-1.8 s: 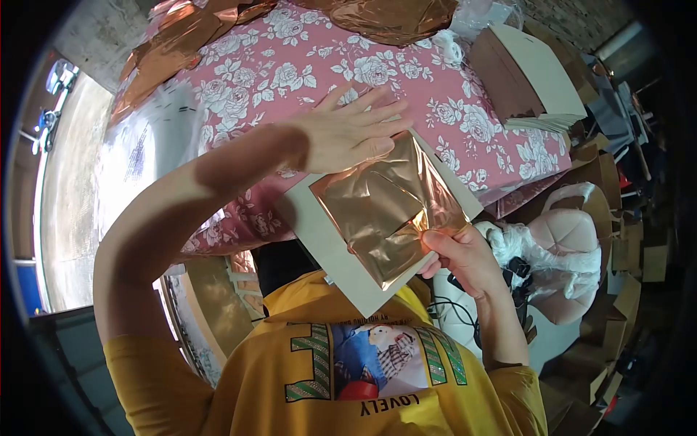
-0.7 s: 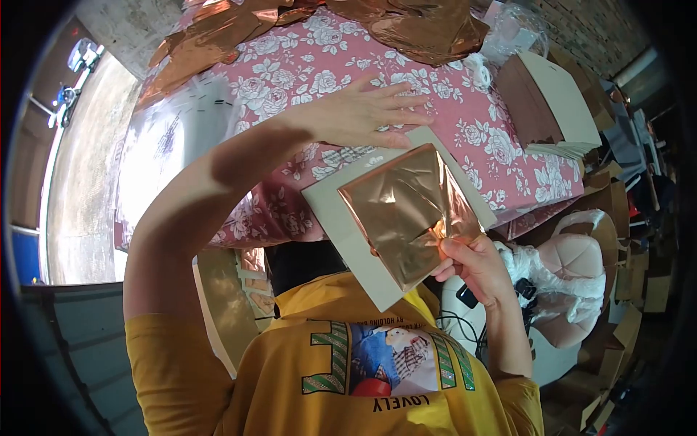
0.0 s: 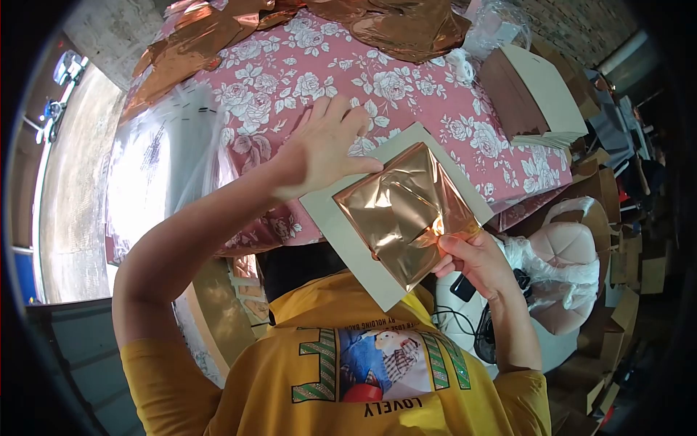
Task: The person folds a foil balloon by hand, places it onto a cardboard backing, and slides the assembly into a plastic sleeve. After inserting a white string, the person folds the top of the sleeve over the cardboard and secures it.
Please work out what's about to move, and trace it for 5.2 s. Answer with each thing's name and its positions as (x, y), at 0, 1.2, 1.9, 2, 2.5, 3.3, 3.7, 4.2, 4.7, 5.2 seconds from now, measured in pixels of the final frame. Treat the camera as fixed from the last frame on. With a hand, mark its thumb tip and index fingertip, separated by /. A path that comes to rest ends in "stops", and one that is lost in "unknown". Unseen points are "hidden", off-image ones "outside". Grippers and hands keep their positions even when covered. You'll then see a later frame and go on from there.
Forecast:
folded copper foil balloon on cardboard backing: (401, 213) (401, 214) (402, 208) (401, 208) (399, 207) (390, 209) (396, 229) stops
clear plastic sleeve with printed warning: hidden (347, 152) (348, 133) (349, 134) (342, 149) (346, 137) (351, 168) (350, 165) (361, 156) (371, 158)
left hand: (372, 163)/(359, 131) (368, 150)/(391, 137) (369, 157)/(383, 137) (366, 161)/(389, 136) (371, 171)/(375, 153) (379, 189)/(392, 164) (370, 133)/(376, 94) (390, 148)/(400, 114) (427, 143)/(437, 118) (426, 171)/(437, 131)
right hand: (443, 237)/(435, 244) (446, 234)/(439, 243) (445, 229)/(435, 241) (444, 229)/(434, 241) (444, 229)/(435, 240) (429, 234)/(416, 242) (437, 256)/(428, 265) (439, 256)/(430, 266) (438, 249)/(428, 256) (435, 244)/(425, 257)

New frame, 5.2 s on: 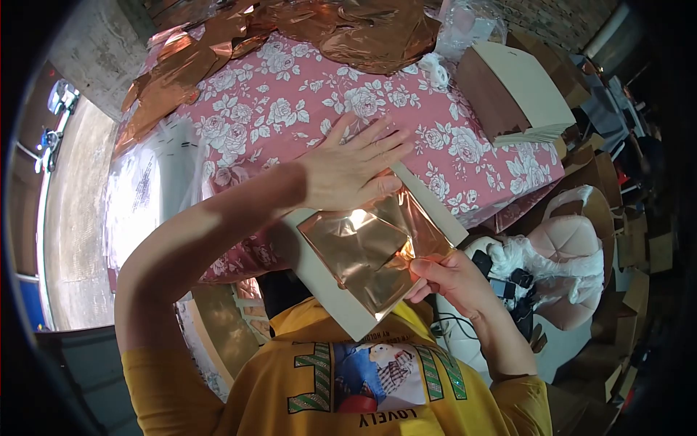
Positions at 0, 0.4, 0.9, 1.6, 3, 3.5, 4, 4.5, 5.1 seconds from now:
folded copper foil balloon on cardboard backing: (374, 245) (370, 241) (387, 219) (388, 210) (372, 173) (366, 171) (341, 196) (340, 200) (334, 195)
clear plastic sleeve with printed warning: (343, 180) (342, 180) (340, 180) (360, 188) (326, 166) (314, 164) (308, 185) (295, 188) (298, 186)
right hand: (416, 259)/(408, 273) (413, 256)/(404, 269) (428, 249)/(417, 258) (425, 239)/(415, 250) (398, 224)/(383, 228) (392, 221)/(376, 229) (376, 231)/(366, 239) (374, 230)/(368, 239) (367, 224)/(360, 235)

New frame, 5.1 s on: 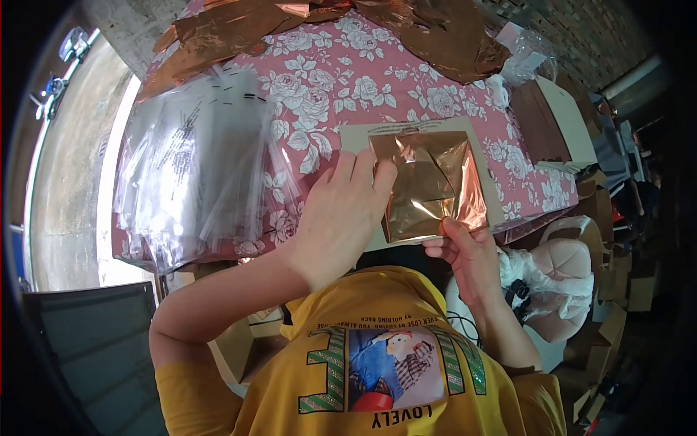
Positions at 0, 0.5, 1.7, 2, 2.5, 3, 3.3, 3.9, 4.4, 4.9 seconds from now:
folded copper foil balloon on cardboard backing: (423, 184) (425, 185) (422, 182) (425, 180) (420, 171) (416, 165) (412, 164) (410, 151) (411, 150) (433, 179)
clear plastic sleeve with printed warning: (412, 169) (423, 170) (420, 170) (426, 166) (420, 153) (420, 151) (414, 156) (409, 149) (412, 147) (439, 178)
left hand: (368, 201)/(380, 167) (382, 193)/(413, 159) (387, 252)/(396, 192) (386, 250)/(399, 195) (393, 243)/(398, 194) (371, 222)/(382, 172) (398, 239)/(383, 162) (376, 210)/(378, 179) (380, 221)/(389, 178) (398, 252)/(408, 222)
right hand: (452, 217)/(441, 225) (453, 217)/(437, 221) (464, 212)/(447, 223) (480, 235)/(482, 235) (471, 222)/(476, 184) (467, 211)/(469, 187) (464, 211)/(467, 187) (464, 209)/(463, 186) (471, 205)/(468, 182) (492, 228)/(481, 206)

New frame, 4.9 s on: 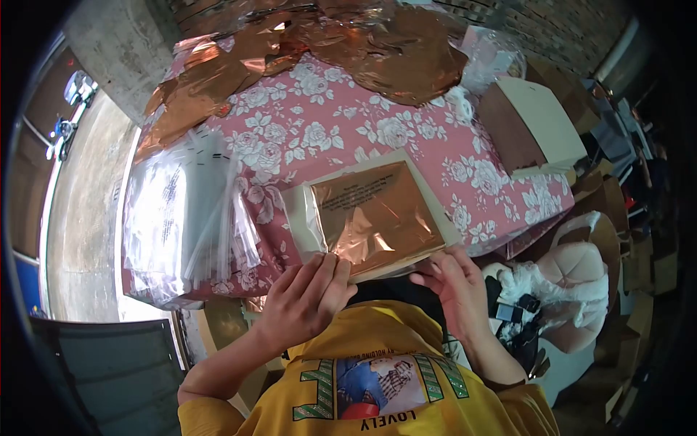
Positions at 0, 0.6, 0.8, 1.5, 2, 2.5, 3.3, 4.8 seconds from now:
folded copper foil balloon on cardboard backing: (372, 216) (380, 248) (384, 254) (378, 251) (376, 249) (376, 248) (380, 239) (376, 250)
clear plastic sleeve with printed warning: (370, 216) (374, 248) (378, 252) (372, 249) (368, 249) (370, 248) (368, 239) (373, 249)
left hand: (345, 288)/(345, 261) (326, 179)/(329, 172) (357, 181)/(361, 189) (337, 172)/(351, 174) (339, 163)/(356, 171) (338, 159)/(357, 170) (335, 175)/(347, 179) (339, 164)/(345, 163)
right hand: (445, 257)/(436, 234) (447, 263)/(437, 261) (454, 264)/(443, 259) (455, 241)/(445, 245) (452, 238)/(444, 240) (441, 266)/(430, 258) (443, 256)/(438, 248) (436, 258)/(429, 248)

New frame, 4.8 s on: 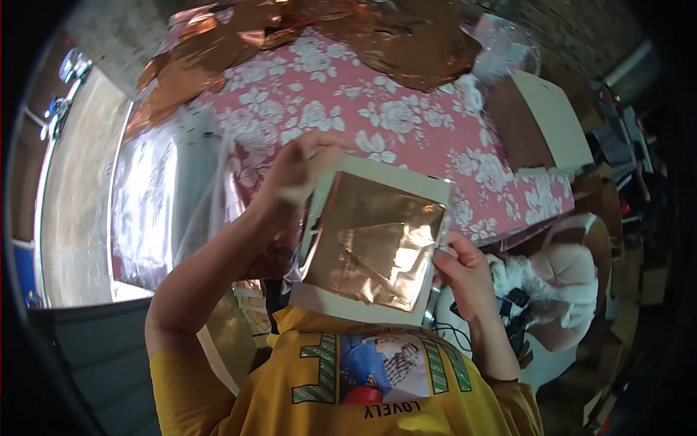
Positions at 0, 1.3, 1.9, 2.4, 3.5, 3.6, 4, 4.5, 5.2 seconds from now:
folded copper foil balloon on cardboard backing: (374, 241) (387, 219) (406, 199) (379, 232) (373, 225) (376, 225) (379, 226) (380, 225) (375, 228)
clear plastic sleeve with printed warning: (370, 241) (383, 219) (392, 202) (378, 234) (373, 227) (376, 227) (379, 227) (378, 227) (373, 230)
left hand: (339, 150)/(346, 148) (328, 139)/(333, 139) (322, 220)/(330, 226) (322, 253)/(297, 199) (355, 298)/(340, 249) (357, 299)/(343, 252) (301, 213)/(297, 177) (315, 181)/(313, 186) (330, 160)/(331, 171)
right hand: (435, 254)/(428, 243) (447, 226)/(446, 216) (459, 225)/(460, 222) (414, 282)/(418, 262) (387, 287)/(376, 285) (387, 287)/(378, 287) (401, 282)/(401, 284) (411, 279)/(408, 283) (417, 277)/(413, 279)

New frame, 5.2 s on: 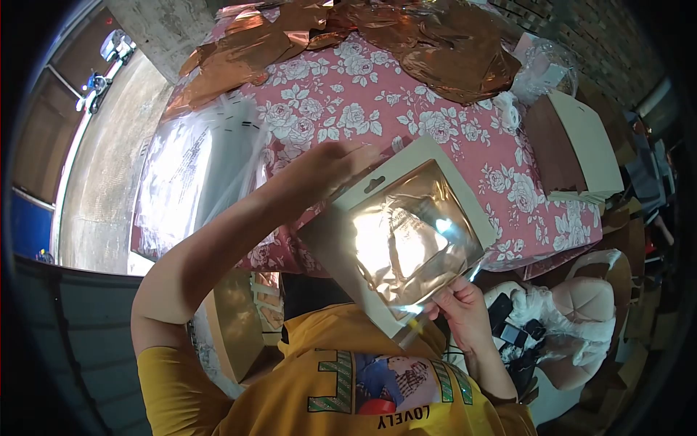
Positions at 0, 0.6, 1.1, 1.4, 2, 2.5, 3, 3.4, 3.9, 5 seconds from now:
folded copper foil balloon on cardboard backing: (402, 237) (403, 245) (402, 246) (404, 247) (408, 241) (421, 239) (422, 243) (422, 243) (428, 240) (428, 244)
clear plastic sleeve with printed warning: (400, 237) (401, 245) (399, 246) (401, 247) (405, 241) (418, 239) (419, 244) stops
left hand: (364, 161)/(364, 173) (402, 148)/(405, 162) (409, 149)/(409, 165) (404, 142)/(410, 163) (401, 134)/(410, 148) (348, 193)/(359, 194) (340, 232)/(341, 238) (345, 230)/(340, 236) (351, 212)/(348, 218) (387, 172)/(398, 185)
right hand: (438, 291)/(433, 293) (440, 295)/(440, 300) (439, 297)/(439, 300) (443, 292)/(443, 297) (454, 280)/(440, 282) (471, 278)/(460, 281) (473, 281)/(462, 278) (462, 295)/(456, 284) (466, 290)/(464, 277) (472, 291)/(470, 274)

